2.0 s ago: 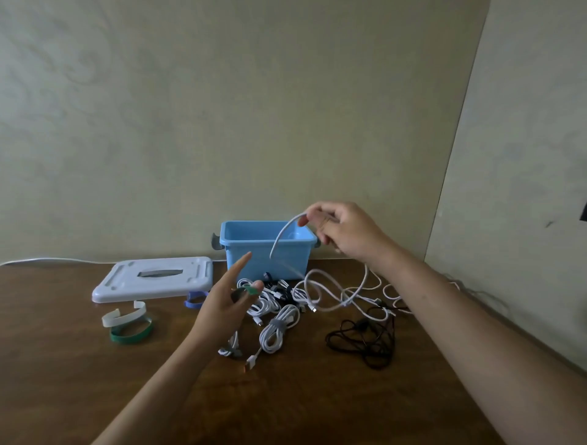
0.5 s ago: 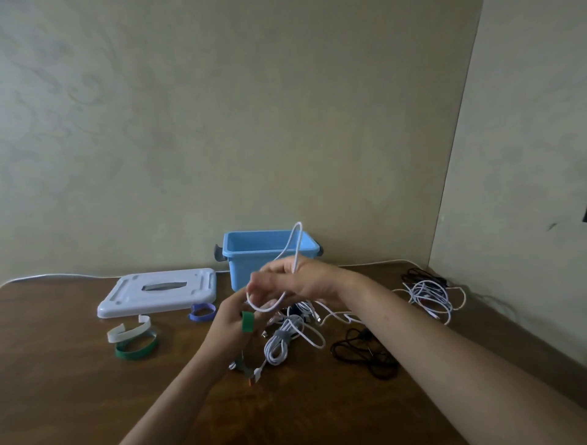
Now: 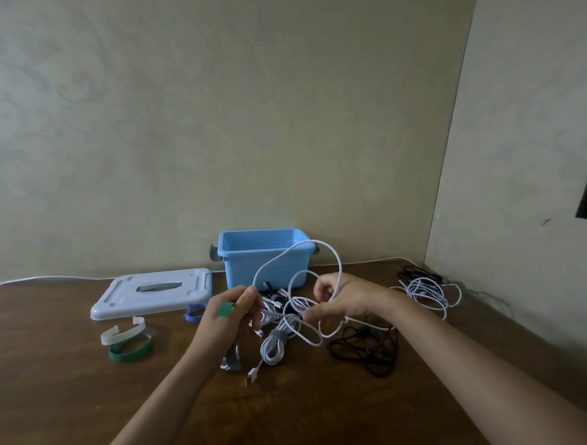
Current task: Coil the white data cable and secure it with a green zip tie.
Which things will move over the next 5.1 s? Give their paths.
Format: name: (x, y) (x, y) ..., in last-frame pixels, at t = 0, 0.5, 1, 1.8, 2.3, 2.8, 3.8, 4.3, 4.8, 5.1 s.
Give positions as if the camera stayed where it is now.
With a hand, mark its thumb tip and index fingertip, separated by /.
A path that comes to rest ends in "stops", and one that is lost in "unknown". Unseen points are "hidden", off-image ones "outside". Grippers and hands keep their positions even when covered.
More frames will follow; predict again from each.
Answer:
white data cable: (316, 289) (318, 293) (300, 268) (306, 305) (307, 323) (297, 328) (277, 353) (263, 352) (286, 345) (283, 343)
green cable tie: (225, 309) (216, 305) (223, 308) (220, 308) (280, 362) (262, 344) (198, 303) (212, 315) (189, 336) (189, 350)
left hand: (257, 287)/(263, 309) (241, 283)/(250, 303) (250, 289)/(253, 301) (249, 278)/(260, 283) (324, 364)/(312, 344) (287, 317)/(291, 329) (229, 269)/(236, 290) (246, 290)/(248, 292) (183, 325)/(206, 307) (176, 342)/(203, 324)
right hand: (301, 321)/(315, 302) (328, 308)/(340, 319) (322, 199)/(315, 223) (304, 233)/(296, 246) (267, 251)/(270, 260) (272, 255)/(273, 262) (255, 335)/(257, 286) (268, 270)/(255, 284) (287, 272)/(276, 286) (284, 276)/(272, 287)

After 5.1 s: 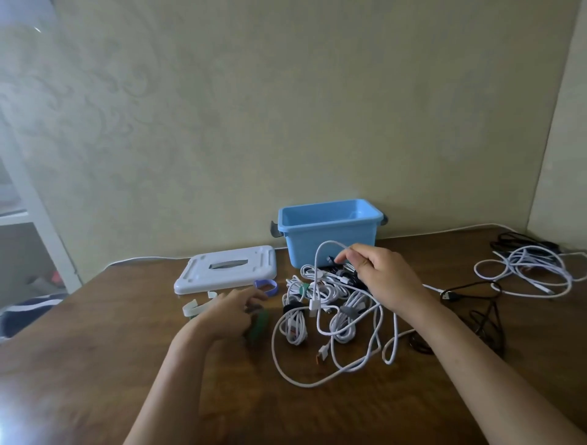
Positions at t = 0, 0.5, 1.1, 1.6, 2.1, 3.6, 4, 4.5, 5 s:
white data cable: (353, 321) (353, 331) (320, 350) (329, 320) (331, 295) (312, 295) (301, 265) (285, 309) (291, 308)
left hand: (246, 316)/(269, 299) (305, 255)/(324, 261) (301, 254)/(308, 276) (268, 233)/(271, 256) (304, 252)/(339, 270) (293, 247)/(320, 275) (318, 255)/(326, 264) (246, 234)/(276, 257) (275, 239)/(289, 278)
right hand: (349, 248)/(337, 260) (327, 249)/(325, 269) (298, 295)/(297, 300) (327, 272)/(328, 282) (327, 269)/(336, 265) (315, 259)/(303, 284) (311, 277)/(302, 285) (304, 307)/(304, 319) (310, 311)/(310, 327)

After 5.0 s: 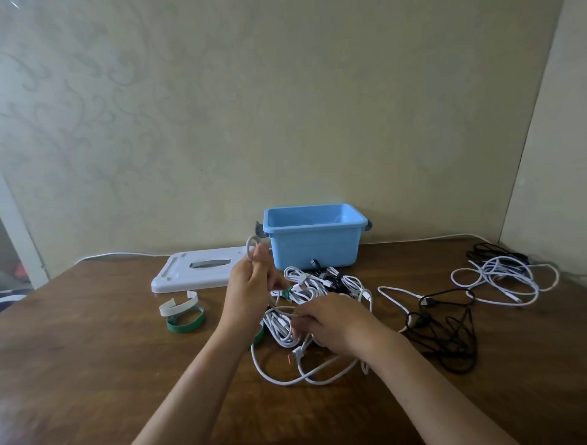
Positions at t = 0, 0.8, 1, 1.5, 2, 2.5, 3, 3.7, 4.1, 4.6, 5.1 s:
white data cable: (273, 310) (315, 285) (321, 293) (297, 272) (297, 275) (280, 296) (270, 290) (290, 280) (300, 279) (290, 273) (272, 263)
left hand: (260, 240)/(273, 279) (312, 268)/(310, 286) (323, 291)/(315, 318) (294, 261)/(307, 282) (315, 266)/(327, 279) (262, 243)/(284, 275) (245, 235)/(264, 264) (298, 260)/(305, 281) (310, 272)/(298, 305) (305, 261)/(309, 288) (275, 251)/(283, 280)
right hand: (293, 314)/(292, 330) (327, 249)/(331, 260) (326, 252)/(325, 265) (301, 276)/(295, 278) (302, 284)/(294, 270) (278, 305)/(272, 300) (285, 306)/(299, 321) (330, 254)/(334, 275) (328, 257)/(334, 269) (296, 279)/(291, 281) (292, 296)/(294, 290)

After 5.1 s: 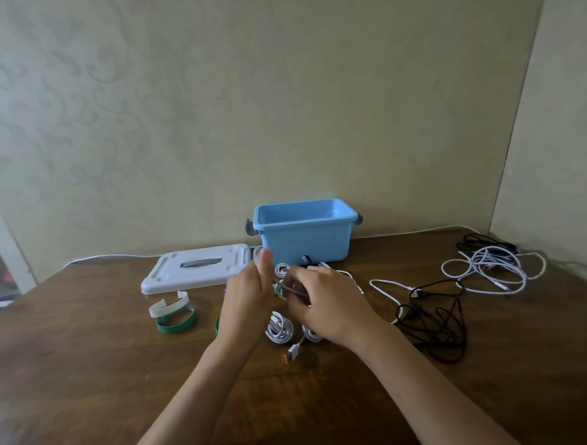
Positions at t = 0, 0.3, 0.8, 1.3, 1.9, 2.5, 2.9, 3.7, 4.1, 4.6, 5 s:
white data cable: (260, 260) (237, 253) (239, 255) (252, 255) (287, 280) (263, 265) (280, 269) (244, 254) (250, 260) (255, 259) (257, 256)
left hand: (262, 248)/(271, 277) (242, 240)/(249, 270) (248, 239)/(260, 276) (266, 243)/(283, 267) (297, 275)/(280, 300) (276, 253)/(274, 287) (293, 258)/(305, 280) (248, 243)/(265, 278) (260, 243)/(263, 274) (266, 243)/(278, 278) (273, 246)/(281, 282)
right hand: (280, 292)/(283, 287) (273, 299)/(264, 296) (269, 305)/(263, 300) (305, 269)/(315, 279) (327, 250)/(341, 260) (298, 258)/(296, 278) (293, 262)/(296, 280) (275, 305)/(266, 296) (285, 306)/(274, 296) (268, 313)/(264, 316) (296, 278)/(303, 287)

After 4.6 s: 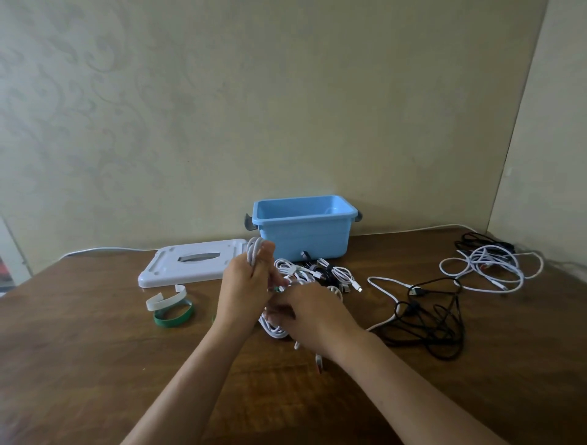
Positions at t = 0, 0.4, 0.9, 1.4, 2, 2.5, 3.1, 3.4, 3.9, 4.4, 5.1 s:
white data cable: (254, 253) (257, 250) (294, 281) (265, 262) (276, 262) (254, 252) (249, 262) (251, 250) (286, 271) (262, 259) (271, 261)
left hand: (266, 238)/(277, 273) (274, 240)/(281, 277) (312, 281)/(296, 307) (280, 245)/(273, 277) (283, 253)/(293, 285) (261, 241)/(268, 277) (241, 227)/(262, 259) (273, 235)/(281, 266) (304, 268)/(287, 303) (276, 245)/(278, 280) (285, 248)/(290, 284)
right hand: (267, 308)/(262, 311) (296, 273)/(302, 282) (326, 274)/(311, 261) (302, 262)/(302, 275) (278, 275)/(271, 266) (267, 298)/(258, 296) (285, 285)/(292, 307) (297, 284)/(316, 300) (311, 254)/(312, 274) (305, 245)/(291, 271) (277, 275)/(277, 285)

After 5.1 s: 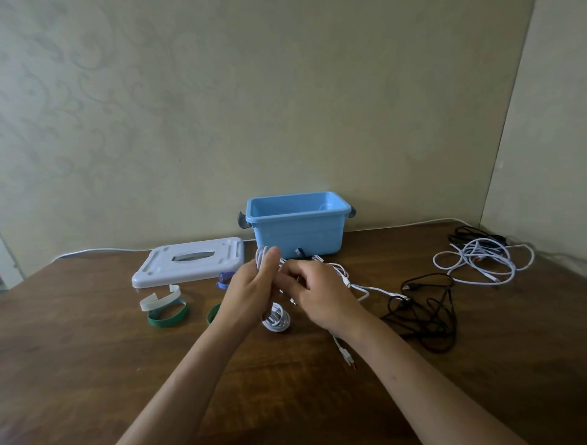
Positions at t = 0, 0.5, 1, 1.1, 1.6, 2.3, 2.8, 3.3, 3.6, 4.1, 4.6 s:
white data cable: (263, 259) (242, 247) (253, 255) (255, 255) (278, 269) (256, 262) (234, 255) (237, 254) (240, 252) (284, 271) (289, 272)
left hand: (277, 245)/(283, 280) (249, 232)/(264, 264) (266, 237)/(275, 270) (274, 247)/(274, 280) (296, 263)/(285, 291) (278, 241)/(278, 280) (237, 230)/(255, 254) (249, 228)/(255, 259) (261, 229)/(263, 264) (288, 286)/(290, 293) (285, 279)/(283, 277)
right hand: (270, 272)/(270, 283) (259, 297)/(258, 314) (274, 300)/(299, 307) (286, 286)/(307, 289) (294, 248)/(300, 270) (271, 272)/(260, 278) (255, 304)/(255, 322) (262, 321)/(261, 316) (269, 262)/(269, 262) (270, 262)/(283, 265) (272, 264)/(287, 269)

